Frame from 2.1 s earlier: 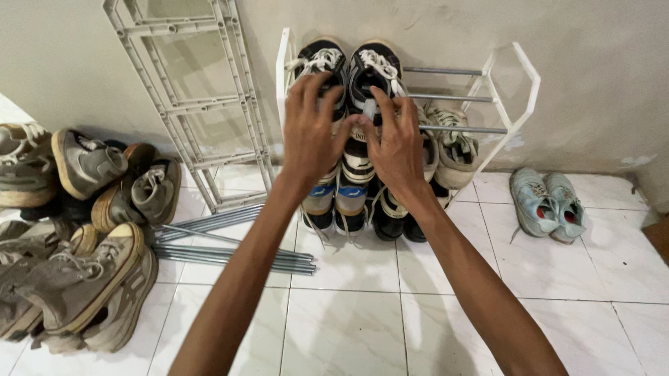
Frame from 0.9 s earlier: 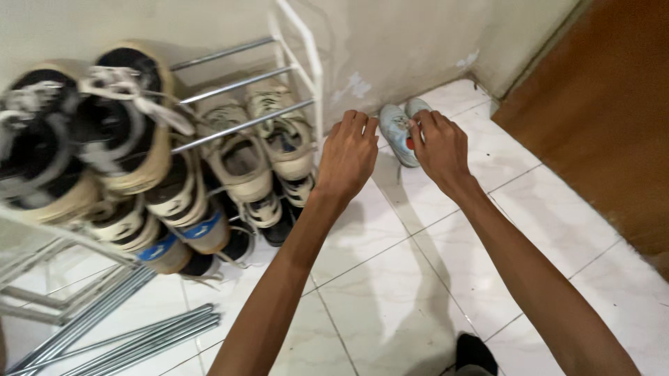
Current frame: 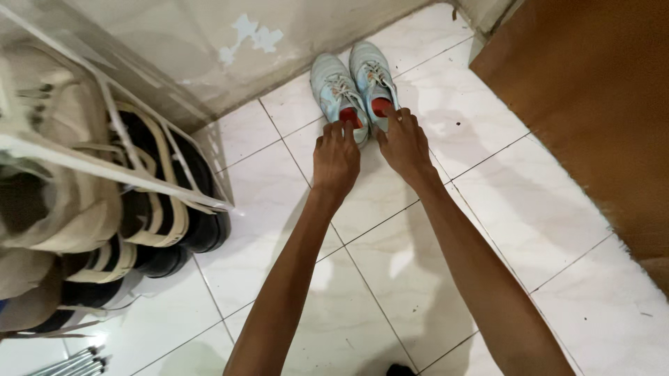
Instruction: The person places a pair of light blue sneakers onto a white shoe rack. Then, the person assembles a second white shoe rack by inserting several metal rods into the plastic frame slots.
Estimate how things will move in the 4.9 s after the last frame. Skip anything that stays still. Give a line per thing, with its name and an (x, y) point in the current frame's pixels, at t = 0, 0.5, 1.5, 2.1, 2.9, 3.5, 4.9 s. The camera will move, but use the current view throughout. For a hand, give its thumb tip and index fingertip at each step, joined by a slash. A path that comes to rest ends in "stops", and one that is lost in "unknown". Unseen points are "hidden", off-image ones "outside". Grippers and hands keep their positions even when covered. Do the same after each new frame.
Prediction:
light blue sneaker: (339, 96) (337, 99) (317, 83) (284, 40) outside hidden hidden
light blue sneaker: (374, 81) (373, 88) (365, 79) (358, 28) hidden hidden hidden
left hand: (351, 146)/(347, 126) (364, 153)/(356, 130) (327, 147)/(330, 122) (310, 141)/(306, 102) (184, 98)/(114, 16) outside outside
right hand: (376, 132)/(387, 110) (379, 140)/(379, 120) (359, 140)/(363, 116) (347, 129)/(359, 96) (241, 76)/outside outside outside

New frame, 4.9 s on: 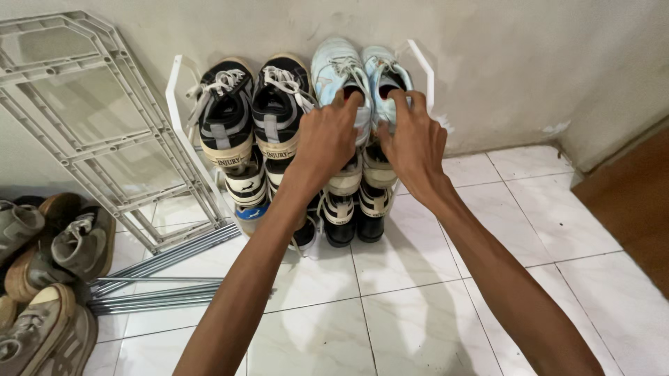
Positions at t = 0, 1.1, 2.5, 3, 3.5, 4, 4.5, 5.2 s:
light blue sneaker: (341, 81) (395, 82) stops
light blue sneaker: (388, 81) (452, 84) stops
assembled white shoe rack: (308, 151) (310, 142) (321, 146) (345, 143) (365, 140) (362, 141) (363, 143) (370, 145)
left hand: (357, 130)/(353, 107) (180, 102)/(175, 97) (199, 141)/(187, 129) (230, 136)/(222, 123) (258, 131)/(249, 117) (257, 135)/(248, 123) (262, 148)/(241, 125) (247, 161)/(229, 137)
right hand: (384, 123)/(392, 95) (419, 95)/(431, 78) (430, 113)/(440, 106) (461, 112)/(470, 107) (491, 110)/(492, 103) (481, 118)/(485, 101) (443, 141)/(454, 141) (263, 198)/(271, 188)

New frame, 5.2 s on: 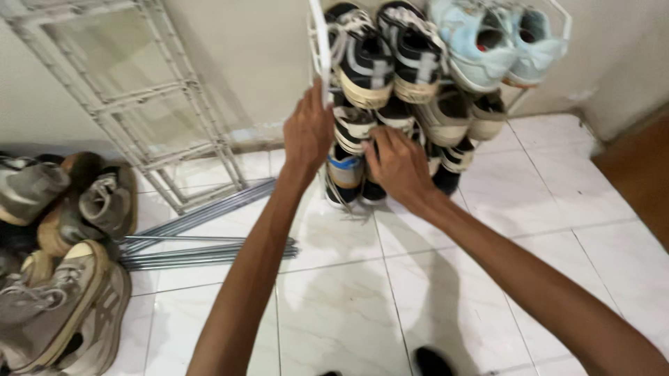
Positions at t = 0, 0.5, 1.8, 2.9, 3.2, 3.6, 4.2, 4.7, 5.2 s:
left hand: (333, 108)/(318, 82) (248, 156)/(247, 153) (155, 212)/(149, 205) (142, 193)/(143, 186) (143, 191)/(143, 186) (150, 208)/(145, 198) (182, 268)/(178, 211) (190, 265)/(185, 217) (197, 258)/(191, 222)
right hand: (365, 143)/(373, 133) (270, 159)/(272, 142) (181, 202)/(183, 194) (190, 214)/(198, 206) (195, 216)/(205, 210) (189, 254)/(190, 217) (201, 257)/(183, 207) (208, 253)/(203, 205) (216, 256)/(211, 217)

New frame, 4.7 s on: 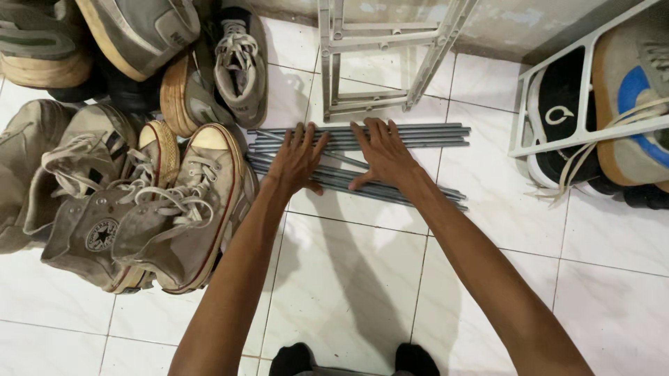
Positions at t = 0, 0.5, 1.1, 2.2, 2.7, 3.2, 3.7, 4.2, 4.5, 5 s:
bundle of metal rods: (350, 159) (357, 166) (386, 177) (468, 209) (500, 213) (562, 228) (579, 239) (586, 236) (588, 238) (592, 233)
left hand: (319, 196)/(324, 131) (330, 191)/(332, 141) (363, 195)/(371, 160) (423, 223)/(436, 197) (442, 221)/(456, 202) (490, 231)/(503, 220) (491, 223)/(503, 208) (490, 219)/(498, 204) (468, 199)/(470, 184) (363, 143)/(359, 131)
right hand: (351, 194)/(356, 124) (362, 200)/(368, 147) (398, 203)/(408, 166) (476, 227)/(475, 199) (503, 233)/(507, 206) (506, 236)/(519, 214) (536, 240)/(544, 215) (527, 232)/(529, 221) (530, 232)/(530, 215) (461, 187)/(455, 166)

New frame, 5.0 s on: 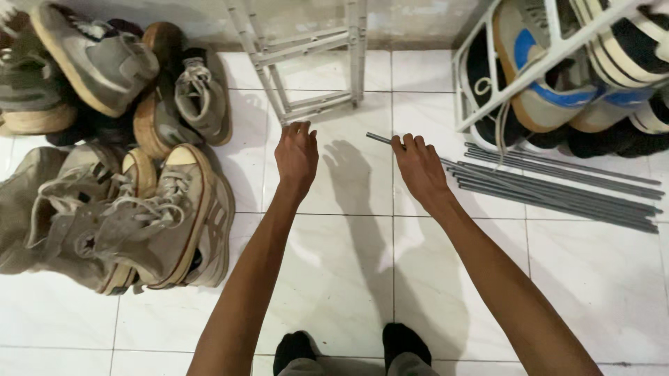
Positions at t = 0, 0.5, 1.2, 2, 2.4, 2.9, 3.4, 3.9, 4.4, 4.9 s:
white plastic rack side frame: (303, 50) (303, 50) (303, 50) (310, 52) (286, 41) (272, 50) (267, 49) (269, 46) (264, 48) (263, 55)
metal rod: (444, 161) (392, 144) (405, 147) (446, 178) (443, 181) (446, 180) (460, 178) (464, 175) (468, 179) (477, 175)
left hand: (313, 133)/(308, 124) (271, 102)/(258, 82) (301, 93)/(295, 84) (321, 121)/(328, 109) (329, 130)/(332, 122) (337, 127)/(343, 109) (338, 120)/(344, 110) (342, 120)/(346, 109) stops
right hand: (409, 158)/(399, 140) (347, 140)/(334, 123) (351, 125)/(343, 108) (386, 137)/(381, 121) (382, 133)/(381, 120) (378, 131)/(376, 125) (376, 124)/(376, 129) (372, 123)/(375, 116) (379, 129)/(372, 115) (373, 122)/(372, 124)

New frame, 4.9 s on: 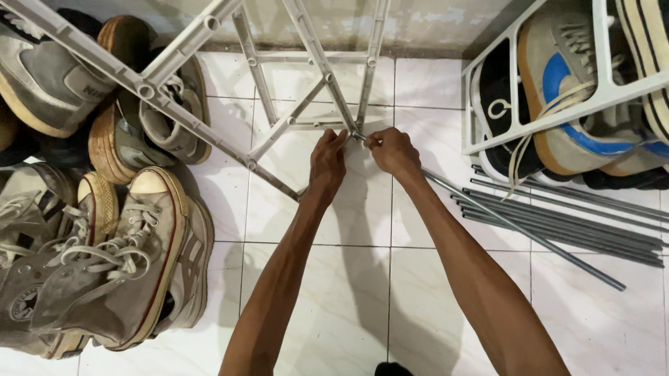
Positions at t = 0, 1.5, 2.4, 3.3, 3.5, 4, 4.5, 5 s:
white plastic rack side frame: (243, 71) (188, 99) (245, 72) (279, 108) (276, 105) (256, 103) (277, 104) (284, 98)
metal rod: (485, 211) (467, 196) (450, 189) (429, 214) (429, 215) (444, 198) (438, 202) (439, 205)
metal rod: hidden hidden hidden hidden hidden hidden (559, 246) (480, 240)
left hand: (338, 147)/(344, 129) (317, 161)/(320, 145) (265, 224)/(247, 214) (271, 214)/(264, 212) (274, 213)/(267, 212) (282, 219)/(275, 221) (286, 220)/(281, 216) (286, 221)/(281, 216)
right hand: (371, 145)/(370, 145) (341, 145)/(348, 150) (347, 143)/(340, 132) (387, 208)/(393, 201) (413, 223)/(414, 211) (467, 209)/(463, 202) (466, 207)/(462, 204) (376, 206)/(383, 213)

